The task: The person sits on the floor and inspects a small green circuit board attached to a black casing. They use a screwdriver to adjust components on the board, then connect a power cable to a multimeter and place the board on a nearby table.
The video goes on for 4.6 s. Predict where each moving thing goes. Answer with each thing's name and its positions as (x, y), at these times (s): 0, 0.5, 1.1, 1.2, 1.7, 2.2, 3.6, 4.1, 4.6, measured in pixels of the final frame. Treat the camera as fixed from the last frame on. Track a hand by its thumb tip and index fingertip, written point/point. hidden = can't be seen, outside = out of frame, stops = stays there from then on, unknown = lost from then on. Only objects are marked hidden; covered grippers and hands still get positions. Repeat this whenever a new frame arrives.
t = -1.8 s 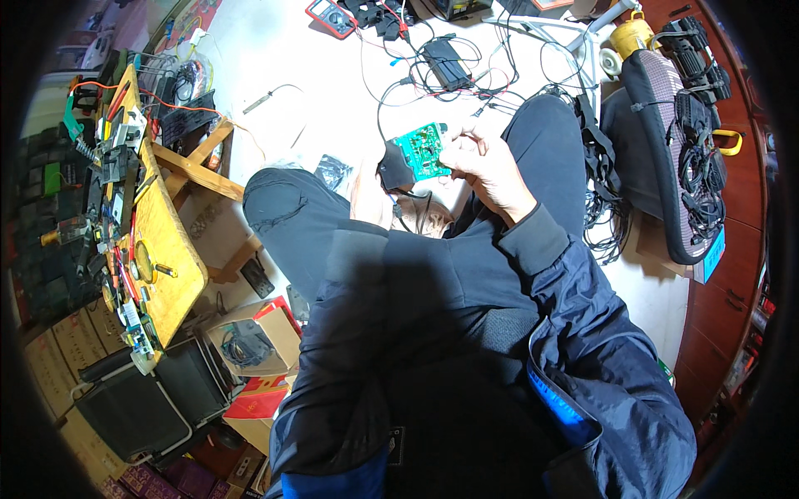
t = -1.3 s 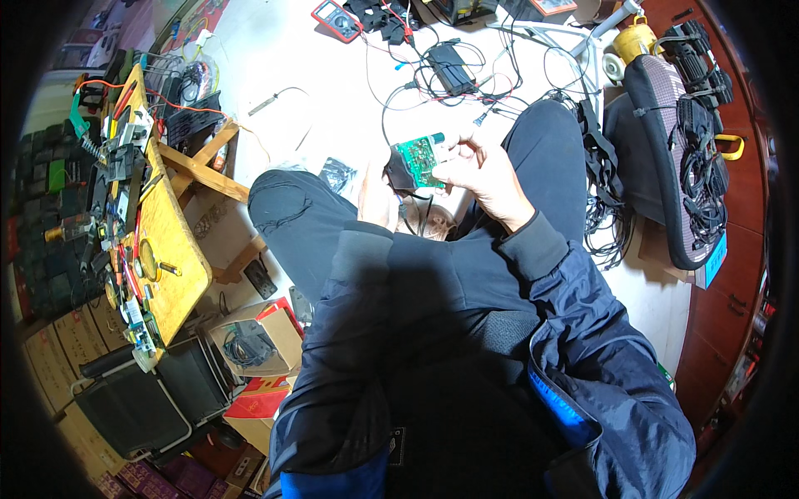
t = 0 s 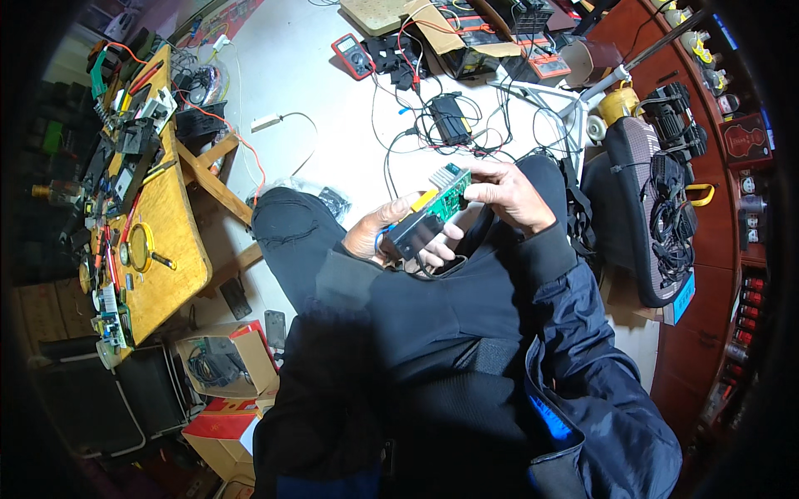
green circuit board with black casing: (428, 213) (422, 194) (426, 215) (427, 217) (421, 213) (416, 197) stops
left hand: (396, 193)/(444, 200) (436, 209)/(410, 168) (402, 194)/(411, 189) (401, 196)/(410, 190) (393, 191)/(404, 186) (389, 197)/(394, 188) (389, 189)/(399, 176) stops
right hand: (465, 193)/(450, 167) (440, 184)/(431, 172) (440, 199)/(426, 196) (438, 199)/(424, 195) (432, 202)/(422, 191) (410, 239)/(431, 174) (415, 224)/(432, 169) stops

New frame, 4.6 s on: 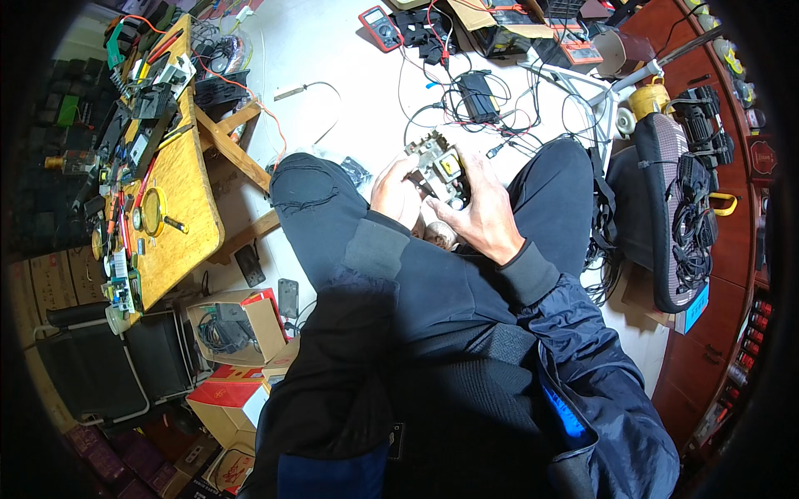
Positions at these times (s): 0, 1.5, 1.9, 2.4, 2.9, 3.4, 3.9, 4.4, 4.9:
left hand: (411, 159)/(421, 153) (408, 149)/(426, 137) stops
right hand: (436, 203)/(459, 143) (451, 190)/(459, 147) (432, 199)/(458, 144) (434, 199)/(459, 147) (433, 201)/(461, 140) (453, 199)/(464, 137) (455, 202)/(463, 138) (435, 207)/(455, 141) (440, 205)/(456, 146)

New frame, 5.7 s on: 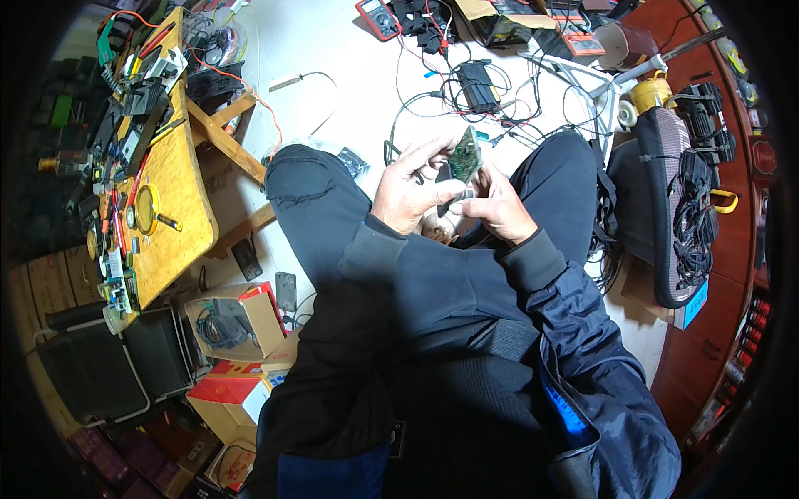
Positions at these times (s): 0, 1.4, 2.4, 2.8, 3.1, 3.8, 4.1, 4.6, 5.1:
green circuit board with black casing: (463, 163) (463, 177) (454, 172) (451, 172) (450, 174) (450, 173) (450, 172) (438, 173) (440, 174)
left hand: (457, 188)/(451, 139) (429, 150)/(427, 143) (422, 151)/(425, 145) (423, 149)/(426, 146) (421, 146)/(426, 147) (422, 149)/(423, 145) (423, 148)/(421, 145) (407, 151)/(402, 153) (412, 155)/(404, 148)
right hand: (462, 206)/(449, 161) (486, 156)/(448, 161) (479, 161)/(453, 153) (472, 166)/(453, 152) (469, 171)/(457, 158) (470, 167)/(453, 157) (474, 160)/(447, 156) (463, 155)/(434, 154) (464, 157)/(436, 153)

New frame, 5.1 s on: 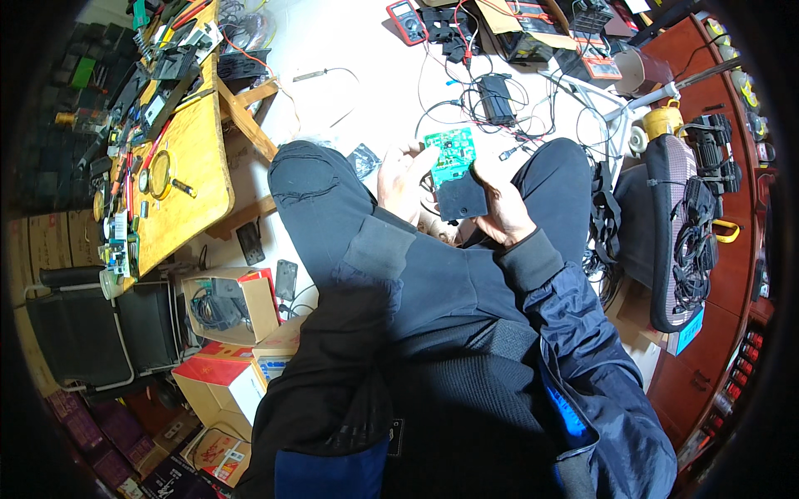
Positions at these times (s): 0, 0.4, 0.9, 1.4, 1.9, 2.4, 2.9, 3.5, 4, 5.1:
green circuit board with black casing: (456, 173) (459, 176) (455, 171) (453, 174) (457, 177) (457, 172) (458, 161) (456, 177) (453, 173) (452, 156)
left hand: (431, 152)/(424, 146) (428, 150)/(420, 142) (423, 150)/(427, 146) (428, 153)/(423, 142) (440, 165)/(431, 140) (446, 167)/(433, 141) (450, 169)/(433, 143) (442, 165)/(428, 144) (426, 155)/(420, 142) (420, 157)/(425, 155)
right hand: (480, 159)/(454, 154) (482, 159)/(455, 155) (487, 156)/(449, 157) (475, 166)/(455, 161) (471, 170)/(455, 156) (468, 170)/(455, 157) (468, 170)/(469, 151) (467, 173)/(484, 147) (458, 175)/(454, 159) (464, 180)/(472, 141)

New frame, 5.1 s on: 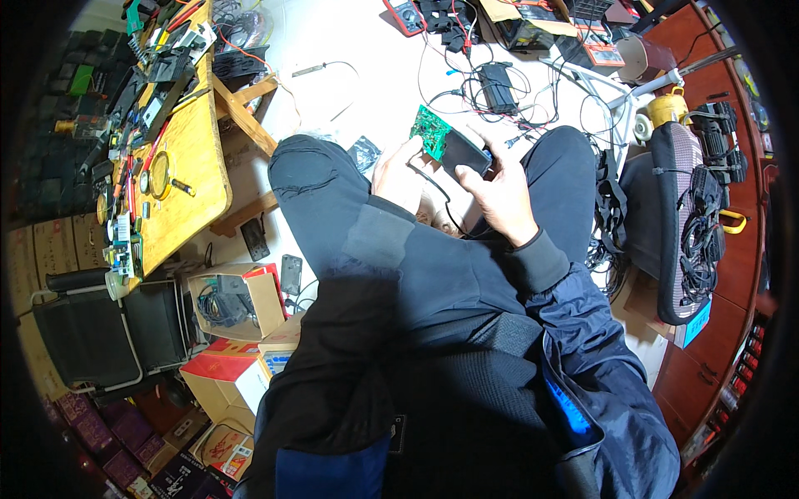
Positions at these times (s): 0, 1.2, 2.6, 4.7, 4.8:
green circuit board with black casing: (451, 146) (471, 126) (481, 126) stops
left hand: (419, 148)/(424, 145) (426, 155)/(436, 148) (434, 155)/(440, 157) (432, 169)/(442, 169) (433, 170)/(442, 169)
right hand: (463, 170)/(471, 130) (493, 134)/(509, 100) (508, 134)/(522, 95) (509, 139)/(529, 91) (509, 139)/(528, 91)

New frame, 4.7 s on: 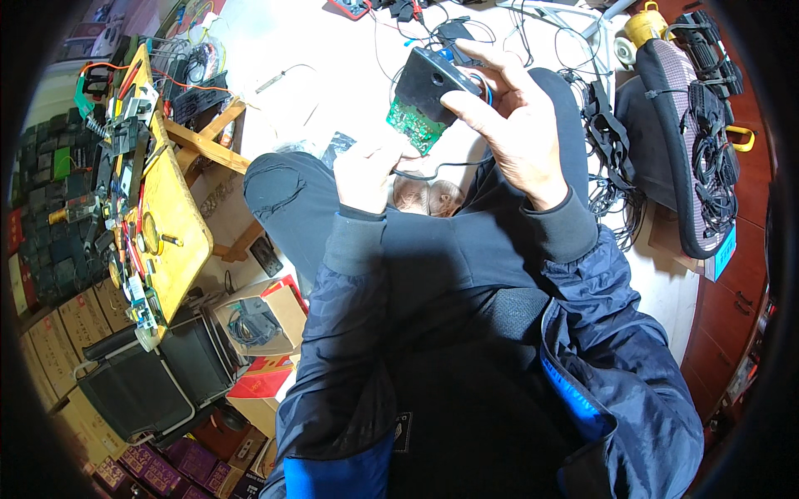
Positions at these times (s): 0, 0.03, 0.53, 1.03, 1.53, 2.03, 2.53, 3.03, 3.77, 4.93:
green circuit board with black casing: (431, 100) (430, 100) (429, 97) (429, 96) (435, 95) (434, 95) (431, 100) (432, 101) (418, 109) (415, 130)
left hand: (396, 154)/(406, 150) (397, 154)/(406, 151) (398, 147)/(407, 148) (401, 140)/(405, 139) (397, 140)/(405, 143) (394, 141)/(403, 141) (390, 133)/(396, 134) (394, 138)/(393, 135) (390, 141)/(384, 126) (377, 147)/(379, 145)
right hand: (448, 106)/(459, 45) (448, 106)/(459, 45) (449, 101)/(456, 51) (448, 99)/(459, 51) (468, 91)/(476, 48) (463, 94)/(474, 48) (468, 104)/(476, 48) (474, 101)/(480, 47) (452, 123)/(461, 65) (434, 153)/(442, 95)

